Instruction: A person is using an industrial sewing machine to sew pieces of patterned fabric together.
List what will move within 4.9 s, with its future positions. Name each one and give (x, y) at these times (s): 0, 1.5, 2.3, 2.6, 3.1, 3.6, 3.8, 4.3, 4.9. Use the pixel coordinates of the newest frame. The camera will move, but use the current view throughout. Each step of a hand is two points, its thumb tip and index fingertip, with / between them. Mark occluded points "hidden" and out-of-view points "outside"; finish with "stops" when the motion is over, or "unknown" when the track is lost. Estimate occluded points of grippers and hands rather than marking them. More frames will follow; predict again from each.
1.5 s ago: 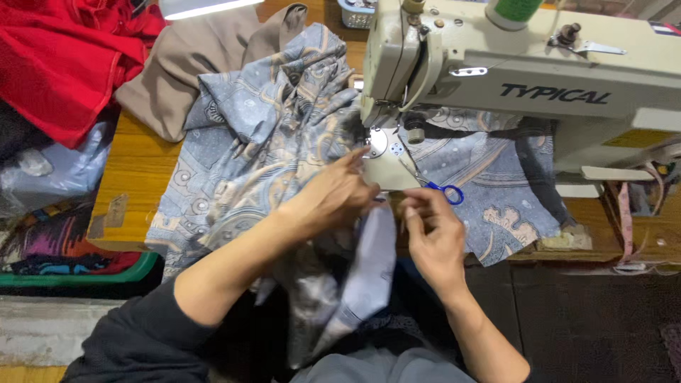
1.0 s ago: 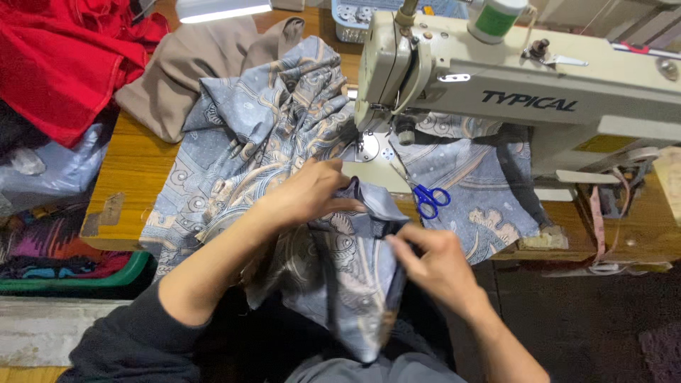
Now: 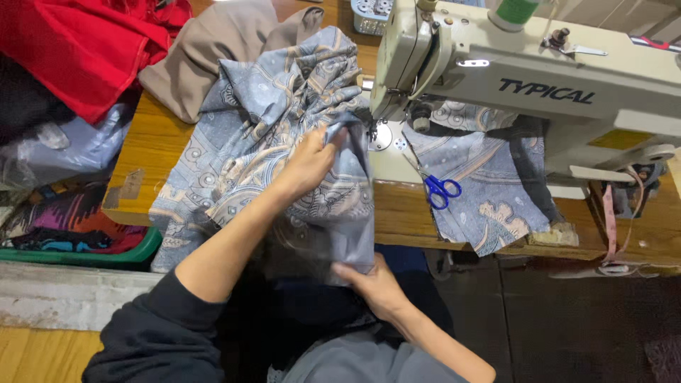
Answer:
blue-grey patterned fabric garment: (293, 165) (308, 183) (308, 183) (293, 180) (291, 180) (284, 183) (285, 181) (289, 175) (289, 173)
left hand: (347, 128)/(335, 151) (271, 150)/(289, 141) (260, 163)/(288, 117) (370, 182)/(382, 158) (352, 189)/(343, 182) (374, 183)/(364, 177) (375, 171)/(370, 178) (372, 189)/(368, 176) (379, 173)/(382, 167)
right hand: (335, 267)/(334, 260) (379, 272)/(372, 266) (369, 173)/(371, 173) (355, 192)/(360, 190) (400, 148)/(366, 179) (369, 174)/(377, 148) (373, 171)/(382, 152) (379, 172)/(387, 166) (380, 166)/(383, 161)

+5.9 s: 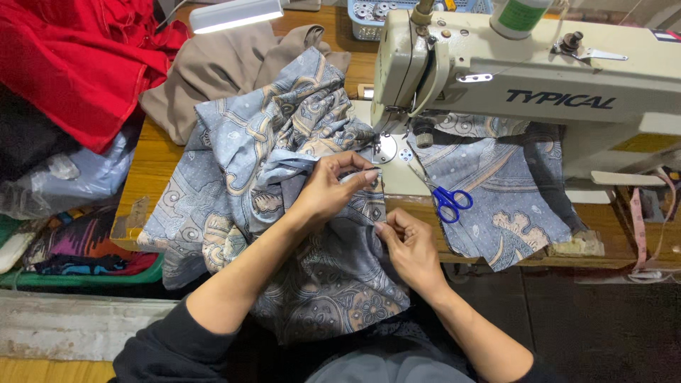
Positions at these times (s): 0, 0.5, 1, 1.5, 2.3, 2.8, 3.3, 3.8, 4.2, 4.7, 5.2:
left hand: (377, 172)/(377, 169) (382, 163)/(384, 161) (377, 158)/(375, 151) (373, 149)/(372, 148) (389, 200)/(379, 169) (378, 197)/(380, 164) (378, 193)/(379, 160) (377, 192)/(382, 156) (374, 191)/(382, 159) (371, 188)/(381, 155) (369, 186)/(379, 155)
right hand: (376, 222)/(382, 235) (387, 215)/(382, 208) (387, 206)/(380, 187) (390, 197)/(384, 182) (395, 170)/(371, 162) (403, 176)/(378, 161) (398, 179)/(377, 157) (397, 179)/(380, 156) (395, 180)/(380, 156) (397, 178)/(380, 155) (400, 176)/(387, 164)

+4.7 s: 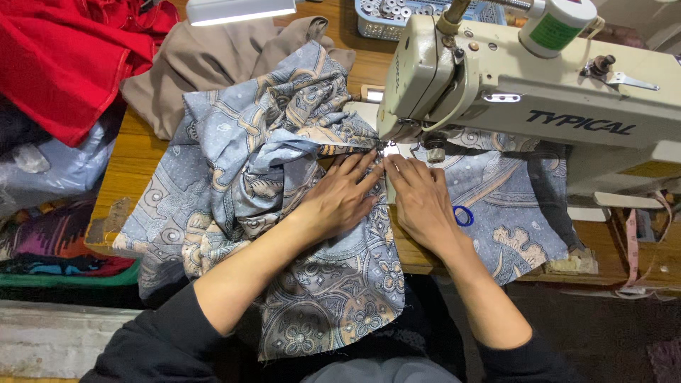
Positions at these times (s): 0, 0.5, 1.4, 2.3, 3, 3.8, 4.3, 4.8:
left hand: (375, 199)/(387, 165) (373, 197)/(385, 164) (350, 206)/(376, 203) (357, 228)/(380, 201) (354, 218)/(379, 193) (354, 201)/(380, 181) (354, 198)/(380, 175) (396, 312)/(374, 271)
right hand: (402, 190)/(385, 164) (406, 188)/(392, 174) (380, 232)/(380, 223) (375, 243)/(369, 236) (374, 232)/(367, 228) (373, 223)/(365, 218) (375, 217)/(366, 213) (384, 210)/(375, 209)

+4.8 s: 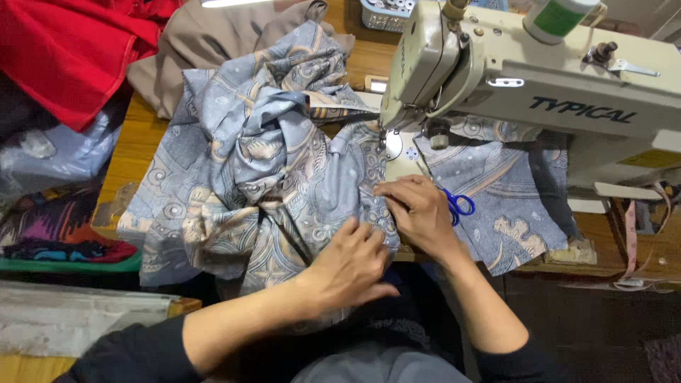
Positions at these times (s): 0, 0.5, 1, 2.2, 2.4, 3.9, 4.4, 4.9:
left hand: (396, 296)/(375, 256) (345, 247)/(357, 233) (374, 246)/(382, 230) (360, 238)/(378, 186) (354, 235)/(384, 187) (366, 216)/(381, 196) (357, 209)/(374, 187) (357, 202)/(372, 184)
right hand: (385, 197)/(376, 195) (386, 210)/(382, 211) (383, 232)/(378, 228) (376, 222)/(371, 223) (378, 221)/(376, 220) (379, 205)/(378, 209) (381, 199)/(381, 206) (382, 196)/(382, 204)

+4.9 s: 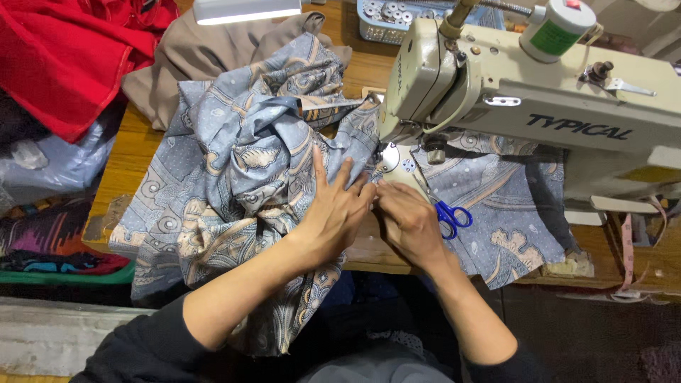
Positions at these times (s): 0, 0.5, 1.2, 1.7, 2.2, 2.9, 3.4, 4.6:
left hand: (353, 210)/(368, 191) (353, 216)/(351, 220) (359, 230)/(382, 210) (361, 222)/(375, 209) (354, 225)/(375, 203) (364, 236)/(373, 196) (357, 224)/(373, 194) (337, 205)/(369, 194)
right hand: (378, 204)/(378, 212) (379, 204)/(376, 206) (374, 238)/(374, 238) (376, 232)/(372, 230) (374, 224)/(373, 228) (375, 216)/(374, 218) (376, 213)/(372, 211) (382, 203)/(377, 204)

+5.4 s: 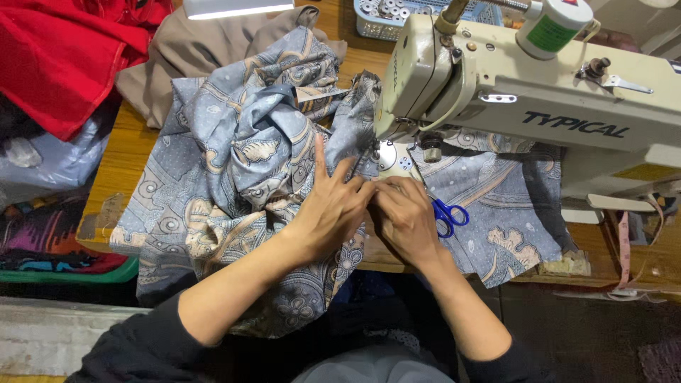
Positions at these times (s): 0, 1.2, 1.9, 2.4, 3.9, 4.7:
left hand: (354, 200)/(368, 189) (349, 233)/(344, 237) (347, 240)/(357, 232) (340, 239)/(366, 216) (341, 221)/(373, 195) (344, 215)/(367, 191)
right hand: (379, 196)/(378, 204) (358, 227)/(355, 227) (369, 242)/(365, 245) (370, 240)/(364, 240) (363, 224)/(359, 224) (364, 213)/(363, 218)

